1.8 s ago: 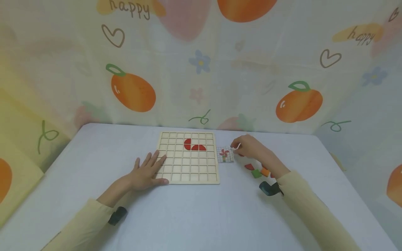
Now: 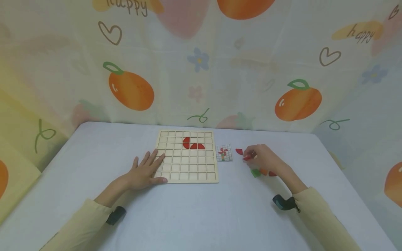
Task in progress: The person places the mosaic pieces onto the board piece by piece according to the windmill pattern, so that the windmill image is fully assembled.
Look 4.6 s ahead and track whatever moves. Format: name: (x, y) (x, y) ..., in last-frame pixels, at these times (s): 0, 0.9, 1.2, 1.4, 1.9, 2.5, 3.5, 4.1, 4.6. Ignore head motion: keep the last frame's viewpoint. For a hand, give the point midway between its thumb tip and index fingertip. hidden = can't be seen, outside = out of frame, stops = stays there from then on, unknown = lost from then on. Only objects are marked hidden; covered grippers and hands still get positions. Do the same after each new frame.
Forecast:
red quarter-circle mosaic piece: (247, 157) (236, 149) (230, 149) (224, 149) (216, 148) (208, 151) (194, 152) stops
right hand: (241, 160) (230, 150) (225, 149) (221, 148) (211, 148) (201, 149) (188, 150) (188, 151) (191, 148)

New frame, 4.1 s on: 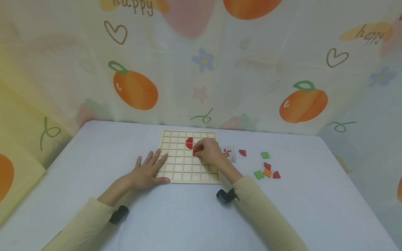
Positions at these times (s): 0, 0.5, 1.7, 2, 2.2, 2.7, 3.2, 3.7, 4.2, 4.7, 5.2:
red quarter-circle mosaic piece: (267, 166) (267, 166) (267, 166) (267, 166) (267, 166) (268, 166) (272, 167) (276, 168) (275, 168) (276, 168) (273, 158)
right hand: (191, 151) (194, 148) (238, 149) (246, 154) (251, 156) (261, 165) (264, 167) (267, 168) (268, 170) (268, 170) (265, 160)

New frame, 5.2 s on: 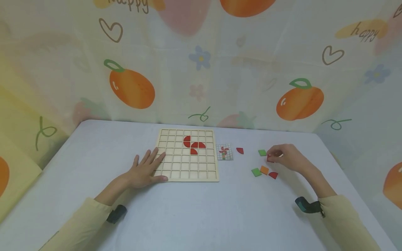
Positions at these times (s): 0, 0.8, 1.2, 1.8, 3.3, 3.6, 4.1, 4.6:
red quarter-circle mosaic piece: (269, 156) (254, 152) (242, 150) (225, 150) (196, 158) stops
right hand: (263, 158) (249, 150) (239, 148) (224, 148) (194, 155) (193, 155) (193, 156) (203, 150)

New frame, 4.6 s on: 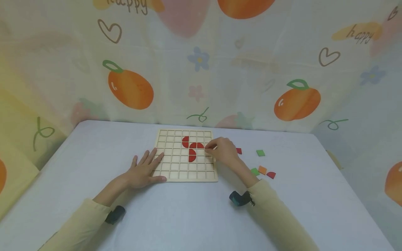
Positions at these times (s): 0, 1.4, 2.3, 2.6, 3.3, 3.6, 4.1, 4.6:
red quarter-circle mosaic piece: (239, 151) (238, 150) (236, 144) (230, 143) (217, 143) (208, 146) (195, 149) (188, 151)
right hand: (202, 150) (236, 151) (233, 143) (227, 141) (214, 140) (204, 143) (192, 147) (185, 148)

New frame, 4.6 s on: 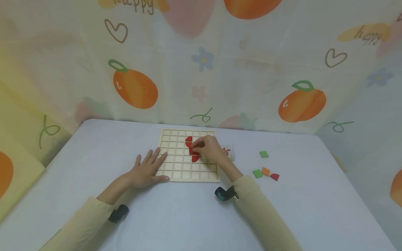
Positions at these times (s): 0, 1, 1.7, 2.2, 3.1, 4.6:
right hand: (188, 148) (183, 149) (185, 148) (201, 148) (236, 154) (273, 178)

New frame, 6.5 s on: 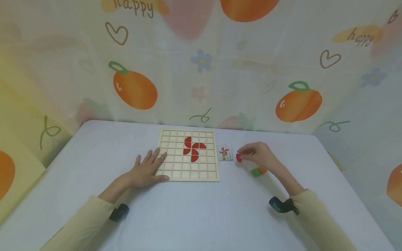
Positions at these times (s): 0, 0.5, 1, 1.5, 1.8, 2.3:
red quarter-circle mosaic piece: (239, 158) (227, 156) (211, 151) (195, 150) (188, 144) hidden
right hand: (235, 155) (223, 153) (207, 149) (192, 147) (185, 146) unknown

